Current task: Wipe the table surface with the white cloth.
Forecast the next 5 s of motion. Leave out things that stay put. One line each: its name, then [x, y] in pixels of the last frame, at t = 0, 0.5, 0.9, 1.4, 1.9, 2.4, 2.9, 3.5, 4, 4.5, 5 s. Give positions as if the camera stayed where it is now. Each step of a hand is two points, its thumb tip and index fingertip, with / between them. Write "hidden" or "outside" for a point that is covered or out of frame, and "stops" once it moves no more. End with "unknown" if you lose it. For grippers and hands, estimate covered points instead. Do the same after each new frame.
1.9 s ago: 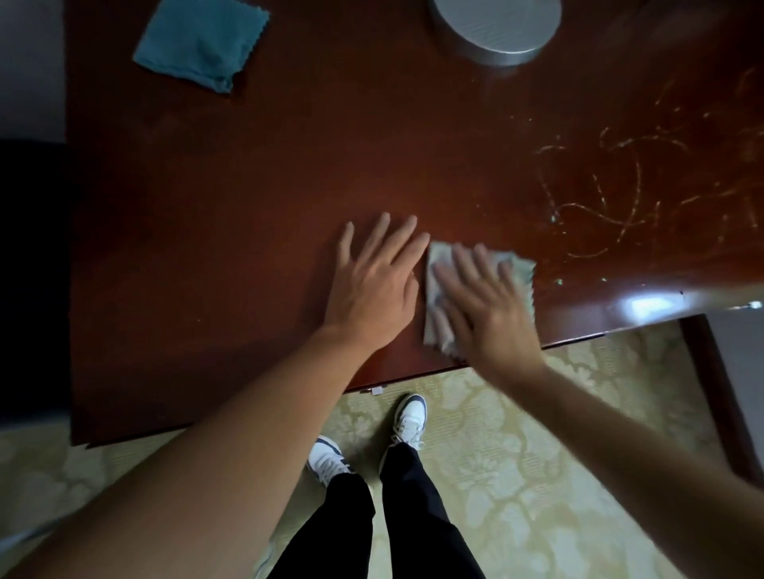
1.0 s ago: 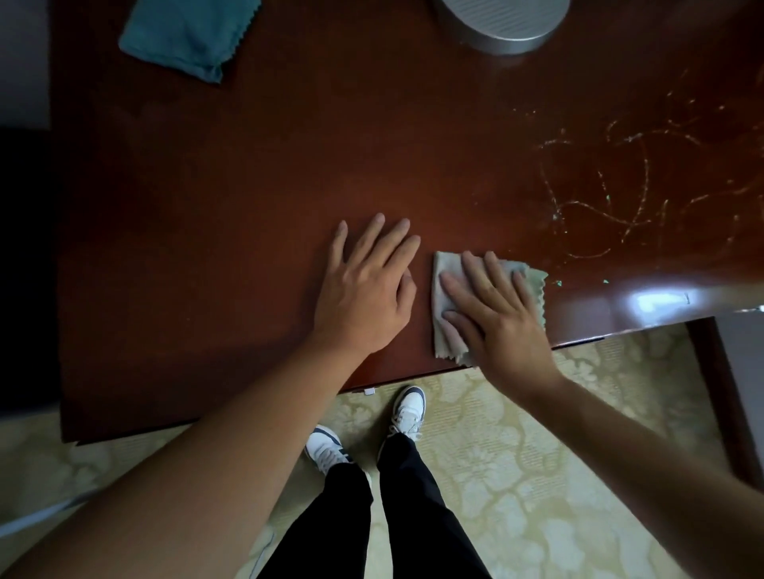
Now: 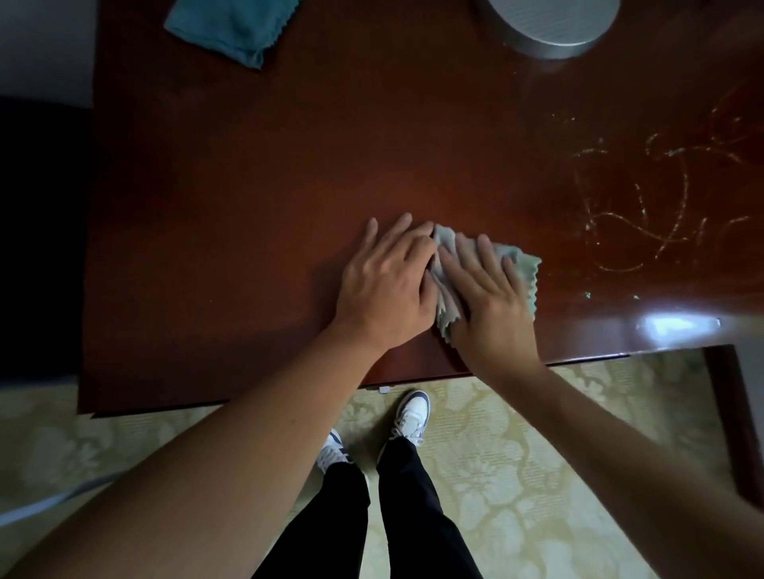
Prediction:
white cloth with zigzag edges: [483, 284] [477, 268] [349, 299] [247, 357] [240, 358] [462, 306] [616, 158] [566, 178] [518, 101] [482, 69] [510, 99]
left hand: [422, 270]/[426, 244] [415, 281]/[422, 254] [261, 278]/[258, 225] [126, 289]/[120, 246] [127, 292]/[123, 249] [371, 247]/[379, 211] [504, 173]/[498, 139] [501, 156]/[485, 129] [496, 158]/[482, 126] [497, 157]/[482, 138] [456, 169]/[450, 143]
right hand: [447, 282]/[443, 247] [443, 278]/[437, 234] [307, 302]/[302, 263] [201, 379]/[188, 344] [201, 381]/[188, 344] [432, 303]/[426, 269] [596, 138]/[600, 112] [542, 177]/[526, 150] [491, 99]/[477, 80] [459, 66]/[444, 50] [485, 105]/[470, 77]

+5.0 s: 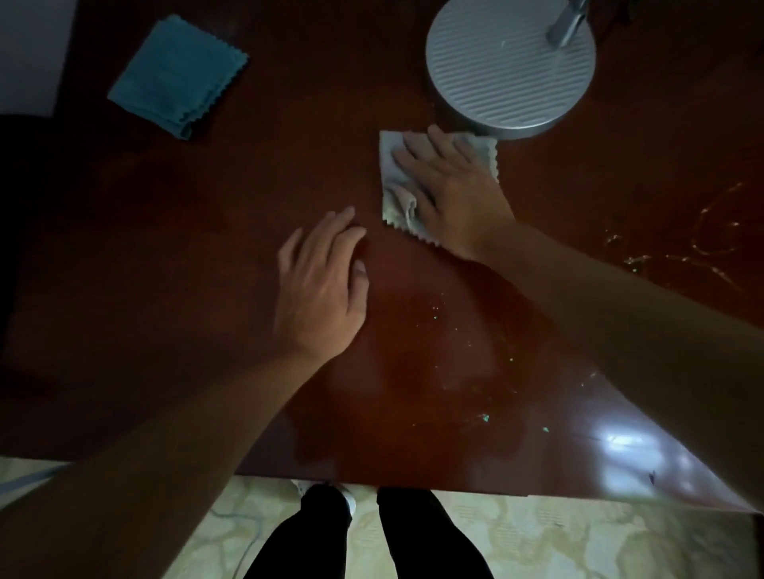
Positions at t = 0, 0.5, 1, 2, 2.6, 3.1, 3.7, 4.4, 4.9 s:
white cloth with zigzag edges: [438, 185] [448, 196] [481, 196] [480, 288] [474, 301] [577, 305] [573, 330] [548, 415] [622, 415]
left hand: [356, 262]/[358, 231] [363, 302]/[364, 266] [353, 301]/[360, 264] [357, 301]/[361, 266] [365, 307]/[365, 269] [433, 341]/[447, 306] [436, 342]/[449, 305] [436, 341]/[447, 304] [439, 347]/[447, 307]
right hand: [404, 192]/[399, 157] [420, 191]/[415, 161] [454, 194]/[451, 160] [445, 282]/[451, 244] [448, 297]/[452, 264] [544, 288]/[554, 250] [536, 319]/[552, 285] [525, 409]/[533, 366] [597, 405]/[615, 367]

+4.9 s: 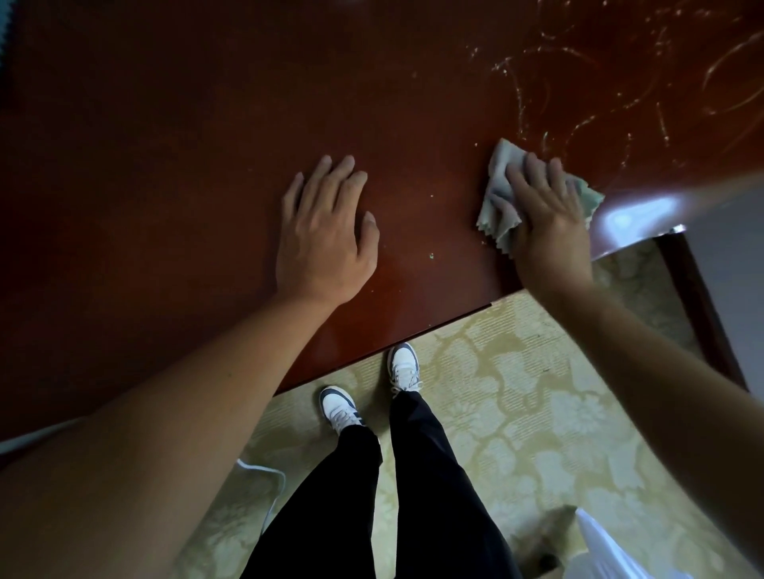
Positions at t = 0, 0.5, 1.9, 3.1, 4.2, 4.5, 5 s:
white cloth with zigzag edges: [537, 201] [492, 249] [445, 211] [506, 154] [429, 136] [438, 88] [395, 115]
left hand: [364, 211]/[356, 173] [365, 211]/[357, 173] [363, 208]/[355, 171] [366, 211]/[356, 174] [360, 204]/[354, 175] [359, 205]/[353, 176] [324, 207]/[314, 180]
right hand: [514, 200]/[518, 166] [460, 248]/[464, 215] [410, 207]/[416, 179] [478, 151]/[486, 123] [408, 136]/[401, 108] [417, 83]/[409, 65] [369, 122]/[363, 90]

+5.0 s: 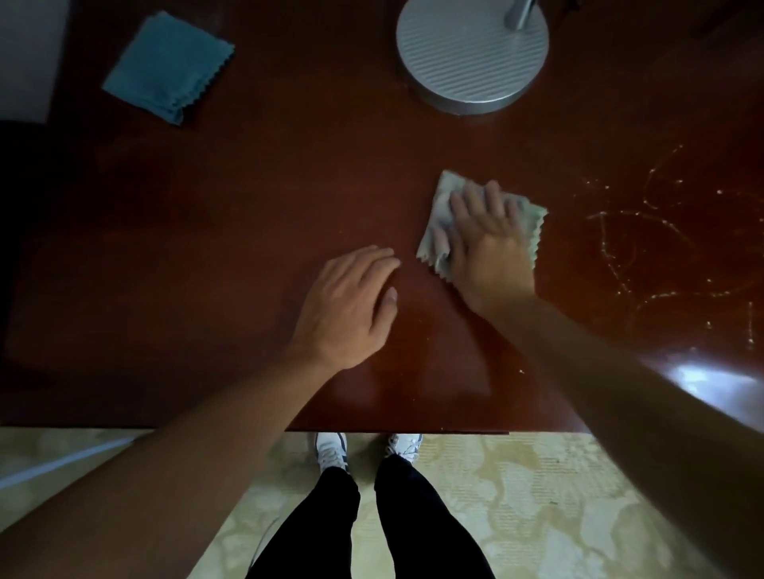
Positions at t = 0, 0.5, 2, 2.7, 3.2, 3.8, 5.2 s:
white cloth with zigzag edges: [481, 229] [385, 223] [492, 320] [559, 347] [546, 354] [547, 354] [631, 292]
left hand: [389, 287]/[390, 260] [299, 298]/[289, 262] [346, 324]/[362, 295] [479, 326]/[483, 293] [479, 322]/[485, 291] [477, 321]/[484, 290] [537, 279]/[536, 232]
right hand: [456, 228]/[461, 199] [354, 223]/[358, 195] [464, 311]/[475, 279] [522, 344]/[538, 306] [512, 350]/[519, 315] [517, 349]/[519, 312] [609, 287]/[615, 256]

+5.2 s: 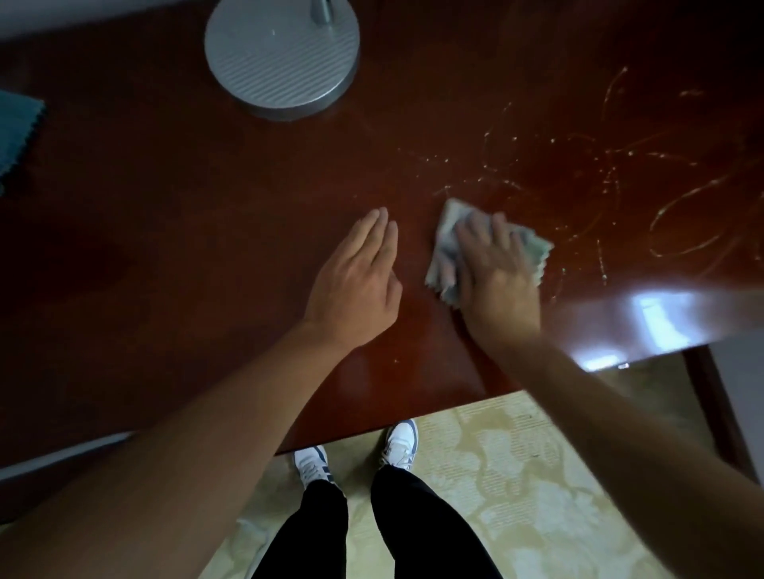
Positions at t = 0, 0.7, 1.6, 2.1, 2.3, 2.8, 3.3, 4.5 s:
white cloth with zigzag edges: [486, 257] [509, 214] [494, 146] [482, 117] [477, 184] [455, 142] [442, 156] [374, 156]
left hand: [389, 268]/[382, 221] [407, 244]/[400, 203] [406, 242]/[401, 208] [404, 242]/[401, 205] [404, 243]/[400, 206] [405, 242]/[403, 209] [392, 237]/[392, 194] [325, 274]/[319, 242]
right hand: [463, 257]/[466, 226] [488, 214]/[482, 186] [475, 143]/[477, 124] [463, 122]/[459, 94] [461, 185]/[448, 157] [436, 147]/[422, 122] [424, 162]/[408, 134] [348, 158]/[338, 139]

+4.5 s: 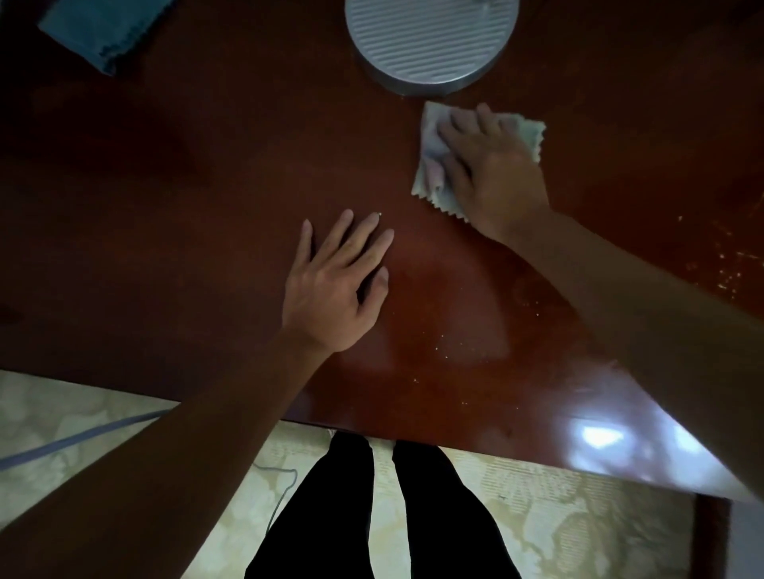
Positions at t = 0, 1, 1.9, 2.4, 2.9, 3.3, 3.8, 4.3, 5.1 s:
white cloth with zigzag edges: [476, 162] [409, 192] [394, 367] [382, 416] [559, 271] [568, 272] [482, 355] [460, 395] [460, 375]
left hand: [379, 266]/[385, 231] [348, 307]/[357, 271] [320, 300]/[329, 255] [323, 300]/[332, 259] [410, 313]/[425, 272] [408, 310]/[426, 274] [409, 310]/[423, 275] [414, 320]/[424, 278] [410, 320]/[422, 278]
right hand: [449, 157]/[446, 130] [382, 193]/[374, 164] [375, 375]/[355, 339] [376, 427]/[345, 384] [532, 271]/[537, 232] [537, 262]/[564, 218] [449, 349]/[459, 302] [433, 397]/[430, 348] [429, 368]/[440, 327]

